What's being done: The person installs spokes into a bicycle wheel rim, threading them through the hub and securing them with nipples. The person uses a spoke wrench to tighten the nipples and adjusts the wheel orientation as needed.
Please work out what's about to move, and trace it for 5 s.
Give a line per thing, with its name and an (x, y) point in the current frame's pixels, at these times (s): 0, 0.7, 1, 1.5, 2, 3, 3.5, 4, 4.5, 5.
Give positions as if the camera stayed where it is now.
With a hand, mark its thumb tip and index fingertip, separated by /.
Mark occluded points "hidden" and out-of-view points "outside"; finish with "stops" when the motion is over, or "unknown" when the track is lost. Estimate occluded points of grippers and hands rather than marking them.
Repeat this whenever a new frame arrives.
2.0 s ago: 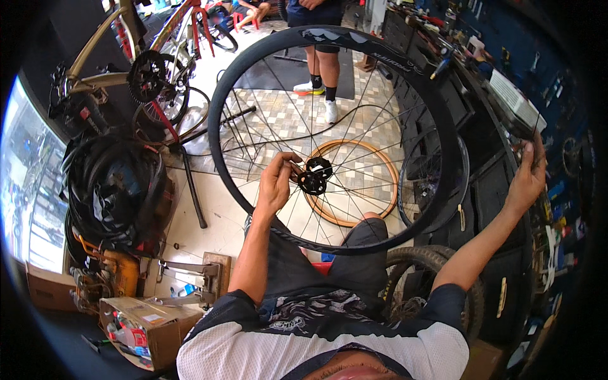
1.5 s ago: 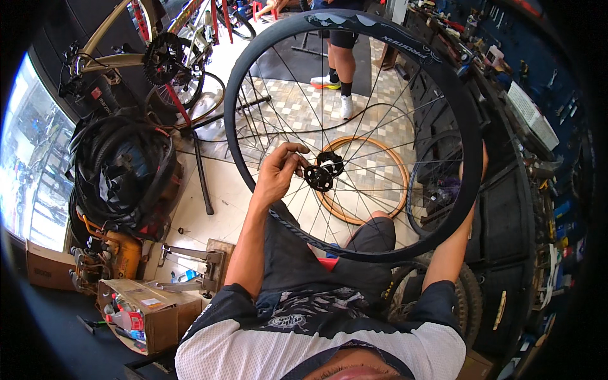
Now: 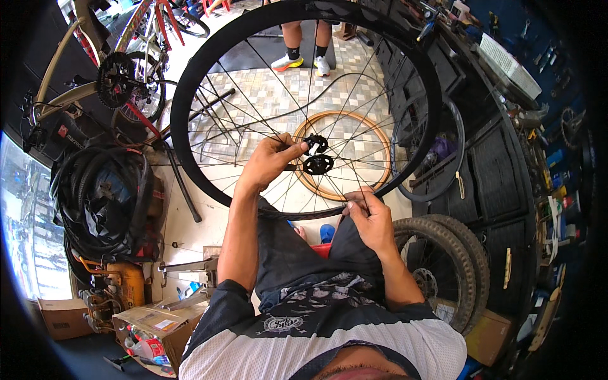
thin black spoke: (338, 192) (335, 194) (336, 197) (347, 199) (348, 199) (324, 217) (318, 191) (317, 156) (278, 109) (256, 69)
left hand: (305, 145)/(303, 154) (307, 150)/(309, 154) (308, 154)/(311, 159) (307, 152)/(311, 159) (307, 152)/(312, 159) (307, 159)/(309, 160) (306, 155)/(309, 159) (303, 155)/(308, 156) (297, 154)/(304, 158) (299, 149)/(307, 150)
right hand: (350, 204)/(347, 196) (340, 212)/(341, 196) (333, 218)/(337, 200) (342, 220)/(343, 212) (340, 221)/(342, 213) (326, 240)/(330, 221) (319, 197)/(324, 187) (322, 161)/(327, 149) (280, 120)/(285, 100) (264, 99)/(255, 66)

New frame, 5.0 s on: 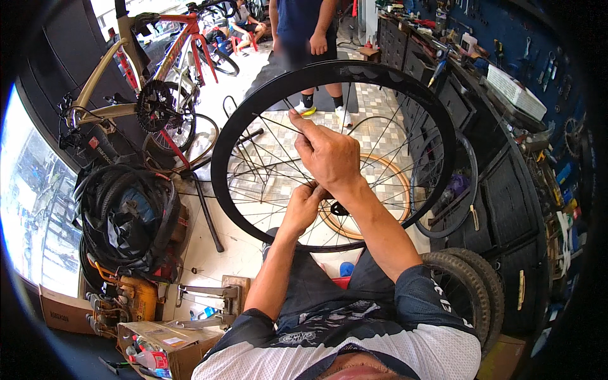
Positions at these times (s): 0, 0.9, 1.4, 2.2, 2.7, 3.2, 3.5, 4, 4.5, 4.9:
thin black spoke: (293, 114) (364, 135) (369, 134) (398, 138) (357, 162) (345, 177) (344, 177) (343, 177) (341, 179) hidden
left hand: (325, 185)/(332, 187) (331, 193)/(309, 183) (335, 193)/(331, 183) (308, 211)/(300, 194) (306, 210)/(302, 195) (304, 210)/(306, 195) (305, 210)/(305, 194) (305, 207)/(305, 193) (310, 202)/(305, 194) (310, 195)/(299, 187)
right hand: (299, 140)/(292, 112) (363, 132)/(365, 110) (375, 133)/(382, 114) (407, 140)/(399, 134) (370, 161)/(362, 158) (351, 177)/(344, 174) (351, 178)/(344, 176) (351, 175)/(343, 174) (342, 182)/(335, 177) (440, 128)/(440, 112)

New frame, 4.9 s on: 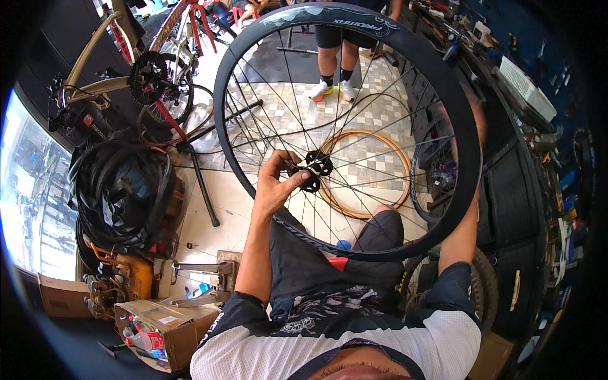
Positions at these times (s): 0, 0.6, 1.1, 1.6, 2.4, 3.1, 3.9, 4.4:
black deep-rim bicycle wheel: (326, 158) (335, 156) (335, 156) (336, 157) (339, 160) (338, 156) (340, 158) (340, 161)
thin black spoke: hidden hidden hidden hidden (329, 114) (326, 101) stops
left hand: (305, 173)/(294, 164) (348, 184)/(327, 163) (329, 168)/(327, 157) (326, 170)/(325, 159) (304, 109)/(288, 93) (303, 55)/(307, 56) stops
right hand: (447, 109)/(448, 93) (351, 181)/(342, 168) (334, 244)/(320, 243) (434, 155)/(428, 146) (328, 118)/(335, 125) (322, 118)/(326, 91) (325, 121)/(328, 102) (324, 120)/(327, 100)

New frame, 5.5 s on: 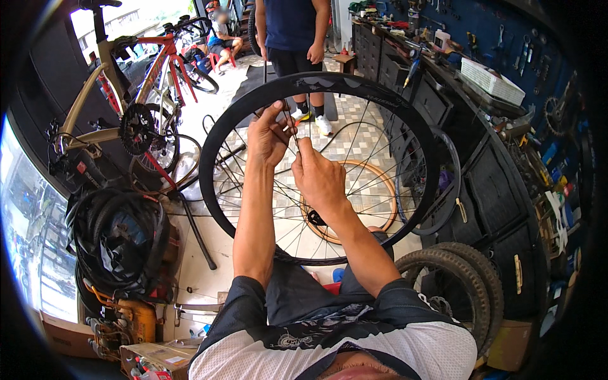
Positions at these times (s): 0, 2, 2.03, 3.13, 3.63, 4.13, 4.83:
thin black spoke: (295, 135) (299, 147) (299, 146) (344, 152) (337, 137) stops
left hand: (274, 103)/(283, 104) (277, 113)/(282, 110) (276, 113)/(283, 110) (320, 81)/(308, 92) (331, 96)/(329, 96) (335, 98)/(334, 100) (335, 101)/(336, 101)
right hand: (298, 157)/(303, 149) (299, 167)/(303, 154) (299, 168)/(302, 154) (333, 163)/(349, 134) (331, 169)/(339, 135) (332, 170)/(337, 137) (332, 174)/(336, 140)

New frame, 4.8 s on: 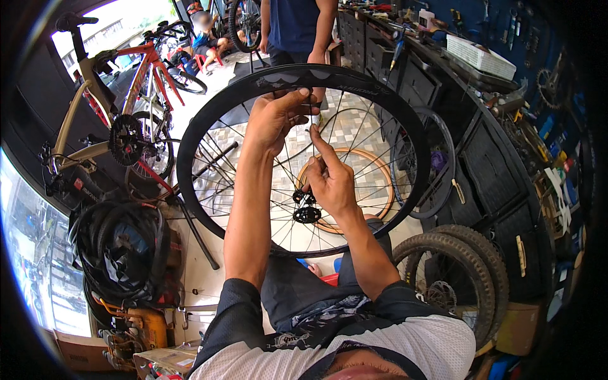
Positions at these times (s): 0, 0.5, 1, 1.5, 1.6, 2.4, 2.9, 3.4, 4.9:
left hand: (305, 90)/(308, 90) (306, 92)/(308, 90) (311, 90)/(309, 88) (309, 92)/(310, 89) (305, 92)/(308, 90) (307, 93)/(307, 91) (313, 91)/(309, 89) (306, 94)/(307, 92) (247, 87)/(239, 89)
right hand: (312, 166)/(313, 130) (305, 160)/(310, 126) stops

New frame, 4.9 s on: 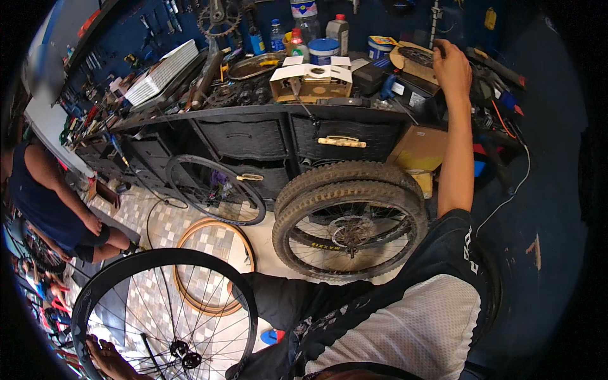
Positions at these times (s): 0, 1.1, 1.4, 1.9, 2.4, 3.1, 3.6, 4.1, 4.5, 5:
black deep-rim bicycle wheel: (177, 340) (179, 346) (177, 347) (143, 311) (181, 287) (207, 280) (212, 280) (212, 292) (210, 299) (209, 301)
thin black spoke: hidden hidden hidden (347, 68) (334, 67) (349, 82) hidden hidden hidden hidden
left hand: (88, 338)/(89, 338) (91, 352)/(89, 344) (84, 355)/(77, 344) (58, 296)/(68, 300) (109, 298)/(121, 296) (159, 288)/(168, 287) (176, 286)/(186, 290) (175, 301)/(185, 297) (176, 312)/(186, 309) (176, 312)/(187, 312)
right hand: (437, 48)/(438, 41) (437, 46)/(438, 40) (431, 25)/(434, 23) (365, 75)/(365, 71) (353, 73)/(352, 64) (364, 75)/(363, 69) (286, 111)/(285, 97) (303, 105)/(304, 99) (295, 94)/(289, 90) (290, 106)/(281, 103)

